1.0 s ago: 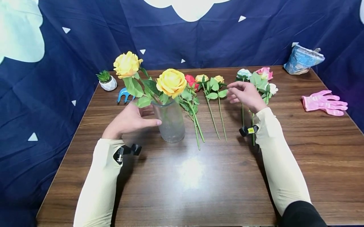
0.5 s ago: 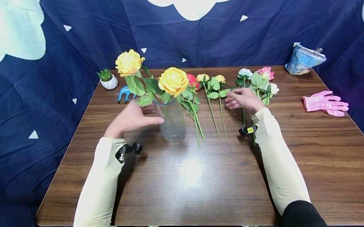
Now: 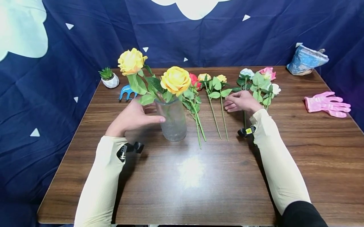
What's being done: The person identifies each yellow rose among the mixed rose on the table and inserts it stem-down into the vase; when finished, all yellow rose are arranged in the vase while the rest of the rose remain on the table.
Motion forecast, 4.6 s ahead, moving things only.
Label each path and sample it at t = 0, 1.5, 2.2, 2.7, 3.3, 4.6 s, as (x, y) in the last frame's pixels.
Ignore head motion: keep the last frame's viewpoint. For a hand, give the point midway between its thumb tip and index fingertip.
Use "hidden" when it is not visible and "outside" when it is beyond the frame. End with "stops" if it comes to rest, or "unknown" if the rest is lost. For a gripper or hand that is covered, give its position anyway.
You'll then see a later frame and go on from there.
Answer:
yellow rose: (221, 98) (221, 99) (226, 96) (233, 89) (241, 75) (264, 64)
right hand: (221, 98) (216, 106) (221, 101) (228, 95) (233, 88) (244, 76)

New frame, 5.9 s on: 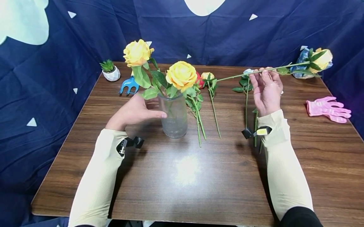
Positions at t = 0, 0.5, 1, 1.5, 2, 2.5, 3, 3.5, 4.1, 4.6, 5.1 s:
yellow rose: (283, 67) (284, 63) (286, 59) (292, 53) (291, 55) (283, 69) (274, 77) (263, 73) (217, 49) (203, 56) (194, 72)
right hand: (261, 68) (261, 66) (262, 64) (261, 63) (248, 68) (234, 77) (215, 83) (210, 81) (188, 73) (178, 82) (178, 86)

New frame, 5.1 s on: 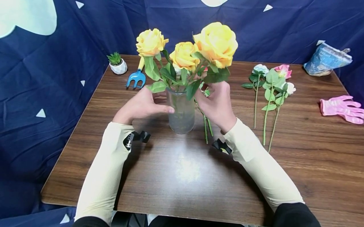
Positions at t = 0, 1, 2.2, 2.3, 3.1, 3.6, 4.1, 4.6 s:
yellow rose: (204, 66) (209, 65) (202, 75) stops
right hand: (188, 81) (191, 88) (237, 78) (235, 80) (225, 88) (221, 93) (218, 97) (216, 99)

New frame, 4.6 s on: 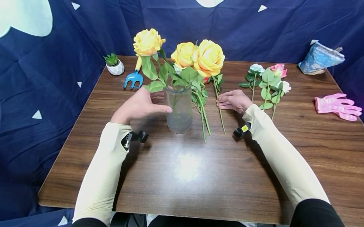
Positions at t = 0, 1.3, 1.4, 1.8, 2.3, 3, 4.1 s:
yellow rose: (217, 93) (220, 88) (221, 87) (228, 79) (245, 70) (264, 65) (281, 55)
right hand: (213, 99) (215, 94) (216, 93) (223, 88) (232, 80) (243, 71) (260, 60)

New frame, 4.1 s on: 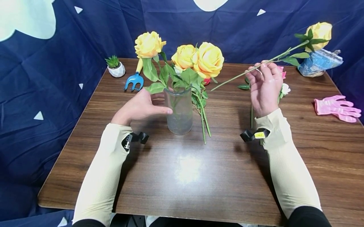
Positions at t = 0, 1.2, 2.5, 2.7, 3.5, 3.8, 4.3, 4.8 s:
yellow rose: (280, 57) (293, 52) (292, 61) (291, 64) (285, 72) (279, 75) (269, 66) (242, 61)
right hand: (258, 62) (270, 59) (255, 70) (252, 70) (236, 76) (230, 78) (225, 73) (202, 75)

